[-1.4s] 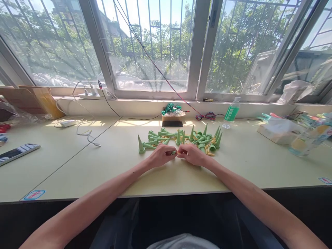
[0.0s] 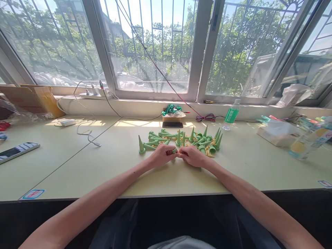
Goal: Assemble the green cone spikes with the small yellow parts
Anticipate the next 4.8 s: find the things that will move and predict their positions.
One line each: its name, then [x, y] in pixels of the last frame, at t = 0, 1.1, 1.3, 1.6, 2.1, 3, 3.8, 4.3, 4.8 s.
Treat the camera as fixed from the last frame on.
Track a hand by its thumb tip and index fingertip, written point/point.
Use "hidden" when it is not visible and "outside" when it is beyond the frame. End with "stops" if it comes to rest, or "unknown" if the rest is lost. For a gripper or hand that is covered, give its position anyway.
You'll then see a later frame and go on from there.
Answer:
green cone spike: [173, 152] [175, 148] [176, 147] [176, 146] [177, 138] [177, 130] stops
left hand: [178, 154]/[175, 158] [177, 151]/[170, 154] [177, 152]/[171, 154] [175, 152]/[171, 154] [174, 150]/[171, 149] [180, 151]/[175, 151] [183, 151]/[176, 158] [185, 157]/[177, 163] [185, 157]/[177, 164]
right hand: [179, 155]/[180, 158] [179, 151]/[185, 156] [178, 152]/[185, 158] [177, 157]/[183, 162] [170, 177]/[177, 181] [169, 178]/[179, 182] [205, 133]/[207, 142] [204, 145]/[205, 148] [201, 151]/[200, 145]

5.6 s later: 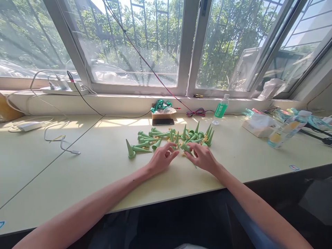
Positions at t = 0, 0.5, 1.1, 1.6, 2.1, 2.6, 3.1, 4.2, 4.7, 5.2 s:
green cone spike: [191, 152] [179, 157] [176, 154] [175, 155] [175, 154] [175, 155] stops
right hand: [187, 152]/[186, 147] [177, 155]/[176, 146] [190, 145]/[188, 145] [192, 148]/[185, 146] [191, 148]/[185, 146] [191, 145]/[187, 145] [190, 149]/[185, 148] [180, 145]/[180, 145] [180, 147]/[177, 147] [180, 146]/[179, 148]

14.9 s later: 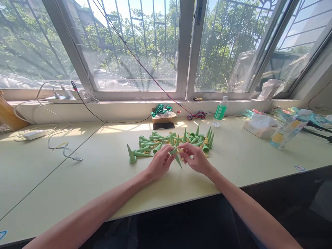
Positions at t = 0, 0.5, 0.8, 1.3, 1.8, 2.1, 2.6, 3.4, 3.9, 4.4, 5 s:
right hand: [180, 153]/[178, 150] [181, 153]/[179, 151] [180, 152]/[181, 156] [181, 151]/[186, 160] [178, 156]/[177, 151] [178, 156]/[178, 154] [180, 152]/[186, 161] [181, 149]/[189, 159] [179, 152]/[177, 147] [180, 154]/[181, 159] [180, 152]/[184, 161]

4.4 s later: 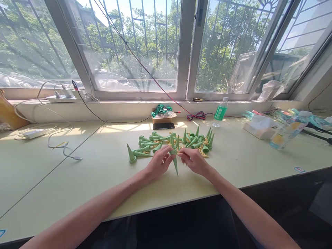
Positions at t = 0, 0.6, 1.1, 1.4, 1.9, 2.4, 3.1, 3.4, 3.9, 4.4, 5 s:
right hand: [179, 154]/[180, 160] [180, 152]/[184, 161] [180, 153]/[183, 159] [181, 151]/[185, 161] [180, 152]/[180, 149] [180, 153]/[177, 152] [180, 153]/[177, 155] [178, 156]/[175, 152] [179, 154]/[183, 163] [179, 154]/[178, 155] [178, 157]/[177, 154]

